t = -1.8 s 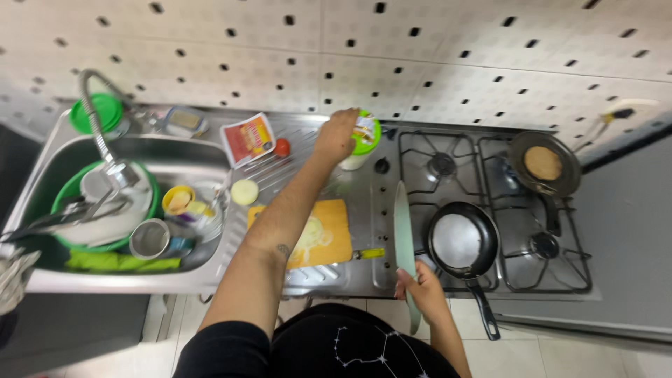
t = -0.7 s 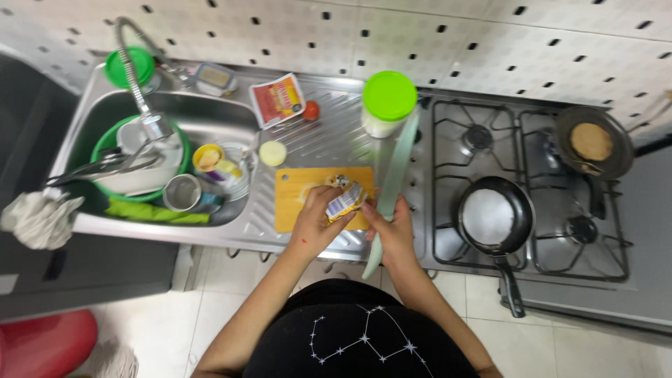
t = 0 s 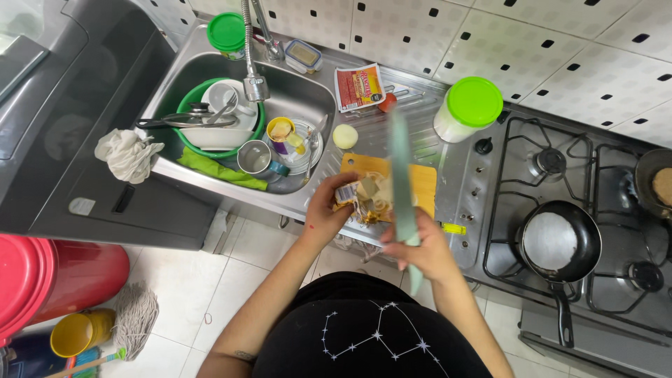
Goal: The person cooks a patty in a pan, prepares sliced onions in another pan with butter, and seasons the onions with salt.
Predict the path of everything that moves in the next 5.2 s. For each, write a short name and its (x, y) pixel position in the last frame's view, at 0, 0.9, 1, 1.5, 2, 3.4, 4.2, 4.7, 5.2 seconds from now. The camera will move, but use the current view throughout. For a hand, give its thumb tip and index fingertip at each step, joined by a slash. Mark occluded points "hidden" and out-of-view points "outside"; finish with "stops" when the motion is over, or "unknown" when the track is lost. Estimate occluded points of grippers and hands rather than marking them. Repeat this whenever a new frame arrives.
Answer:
butter packet: (359, 197) (316, 194) stops
mint green knife: (404, 202) (457, 183) (453, 177) (460, 183) stops
black frying pan with pale center: (559, 242) (559, 242) (559, 242) (559, 242) (552, 238) outside (659, 175) (650, 166) (671, 172)
gray ridged frying pan: (656, 185) (656, 185) (656, 185) (656, 185) (656, 185) (631, 184) (553, 223) stops
round brown patty: (664, 186) (664, 186) (664, 186) (664, 186) (664, 186) (629, 184) (550, 222) stops
left hand: (353, 207)/(354, 175) (320, 211)/(303, 185) (319, 214)/(300, 186) (304, 206)/(290, 191) (413, 232)/(408, 219) outside/(661, 274) (620, 298)/(608, 305) (473, 246)/(457, 250) (458, 239)/(442, 242)
right hand: (383, 249)/(391, 215) (461, 208)/(468, 196) (455, 204)/(462, 191) (523, 248)/(543, 244) (552, 304)/(559, 298) outside outside outside outside

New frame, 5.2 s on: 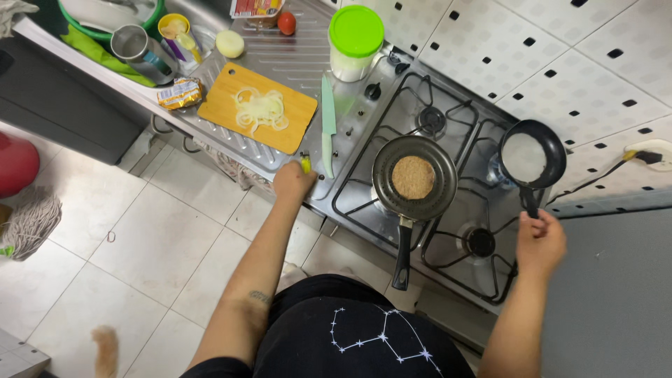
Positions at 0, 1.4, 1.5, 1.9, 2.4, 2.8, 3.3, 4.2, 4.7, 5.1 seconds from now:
yellow lighter: (306, 165) (482, 257) (478, 258) (474, 269) (466, 276) (439, 301) (457, 312) (474, 273) (474, 279) (477, 286)
black stove knob: (373, 91) (373, 91) (373, 91) (373, 91) (380, 88) (388, 89) (399, 91) (335, 167) (346, 146) (348, 142)
left hand: (313, 173)/(300, 174) (345, 154)/(340, 153) (344, 154)/(340, 153) (341, 152)/(339, 151) (379, 105)/(377, 91) (386, 95)/(392, 84) (396, 106)/(409, 76) (335, 175)/(344, 162) (340, 155)/(354, 139) (343, 149)/(352, 135)
right hand: (525, 216)/(540, 214) (476, 252)/(470, 254) (471, 252)/(466, 255) (468, 262)/(461, 267) (459, 271)/(450, 275) (436, 295)/(426, 296) (452, 306)/(443, 306) (466, 268)/(459, 270) (467, 273)/(460, 275) (470, 279)/(463, 280)

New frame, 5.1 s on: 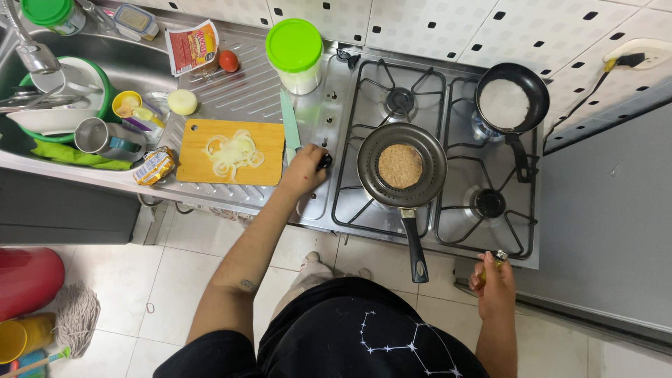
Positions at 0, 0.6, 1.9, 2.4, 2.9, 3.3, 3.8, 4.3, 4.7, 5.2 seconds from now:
yellow lighter: (499, 259) (491, 257) (492, 245) (501, 239) (501, 239) (504, 244) (507, 247) (510, 254) (505, 258) (499, 260)
left hand: (323, 170)/(327, 153) (314, 174)/(319, 168) (325, 162)/(319, 165) (334, 181)/(327, 171) (298, 141)/(322, 159) (316, 151)/(316, 157) (328, 171)/(322, 165) (332, 176)/(320, 158) (324, 176)/(328, 169) (334, 160)/(323, 165)
right hand: (489, 255)/(483, 258) (482, 252)/(476, 255) (483, 243)/(479, 248) (491, 236)/(487, 244) (490, 237)/(486, 243) (495, 241)/(490, 247) (499, 245)/(493, 250) (501, 252)/(496, 257) (495, 254)/(490, 259) (490, 257)/(485, 261)

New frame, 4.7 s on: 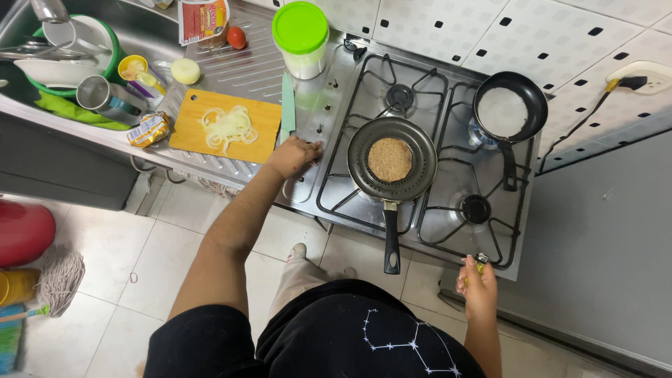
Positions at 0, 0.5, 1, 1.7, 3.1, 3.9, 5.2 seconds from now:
gray ridged frying pan: (392, 160) (392, 160) (392, 160) (392, 160) (388, 159) (303, 126) (333, 154)
round brown patty: (390, 160) (390, 160) (390, 160) (390, 160) (386, 159) (301, 125) (331, 153)
yellow lighter: (480, 262) (474, 265) (474, 259) (465, 236) (424, 251) (369, 217) (383, 227)
left hand: (314, 162)/(320, 155) (326, 147)/(315, 151) (320, 141)/(307, 147) (312, 139)/(305, 151) (386, 226)/(376, 232) (283, 211)/(280, 216) (290, 229)/(289, 229)
right hand: (470, 258)/(466, 263) (465, 260)/(461, 265) (465, 256)/(463, 262) (455, 236)/(450, 239) (425, 223)/(417, 252) (374, 209)/(366, 223) (379, 223)/(374, 235)

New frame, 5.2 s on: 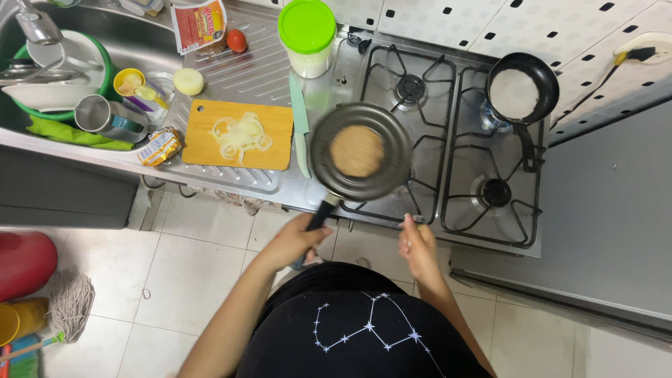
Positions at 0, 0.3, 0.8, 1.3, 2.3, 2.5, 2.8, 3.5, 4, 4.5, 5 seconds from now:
gray ridged frying pan: (360, 152) (401, 167) stops
round brown patty: (357, 151) (400, 166) (398, 163) (398, 163) (393, 166) (394, 166) (395, 165) (400, 168) (391, 171) (403, 170) (403, 170)
yellow lighter: (418, 220) (447, 200) (372, 192) (249, 78) (254, 71) stops
left hand: (328, 233)/(325, 233) (369, 231)/(363, 229) (377, 216)/(378, 213) (249, 87)/(246, 89) (357, 220)/(352, 223) (363, 224)/(357, 225) (363, 221)/(358, 223) (356, 221)/(354, 223) (351, 220)/(351, 222) (325, 197)/(315, 196) (303, 161)/(294, 155)
right hand: (409, 216)/(403, 228) (437, 197)/(434, 203) (366, 201)/(362, 190) (418, 186)/(425, 177) (392, 184)/(398, 142) (392, 184)/(395, 139) (392, 181)/(395, 129) (403, 194)/(402, 182) (388, 183)/(384, 161) (495, 152)/(516, 153) (476, 189)/(488, 183)

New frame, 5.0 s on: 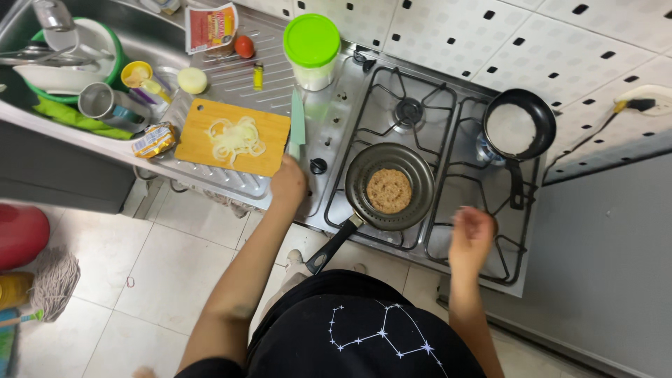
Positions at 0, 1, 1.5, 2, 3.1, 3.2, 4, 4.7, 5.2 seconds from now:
butter packet: (154, 141) (154, 141) (154, 141) (154, 141) (154, 141) (154, 141) (162, 136) (145, 128) (146, 130)
mint green knife: (297, 138) (400, 224) (397, 219) (394, 218) (257, 284) (259, 263) (199, 186) (133, 171) (124, 168)
left hand: (292, 169)/(285, 161) (353, 244)/(341, 247) (353, 244)/(341, 248) (353, 241)/(341, 246) (185, 339)/(186, 347) (181, 314)/(185, 318) (158, 146)/(147, 129) (138, 138)/(143, 138) (140, 139)/(142, 143)
right hand: (456, 218)/(468, 213) (408, 258)/(407, 236) (410, 252)/(406, 231) (404, 248)/(400, 228) (258, 320)/(274, 299) (259, 283)/(274, 272) (213, 214)/(218, 211) (160, 219)/(163, 196) (148, 215)/(154, 193)

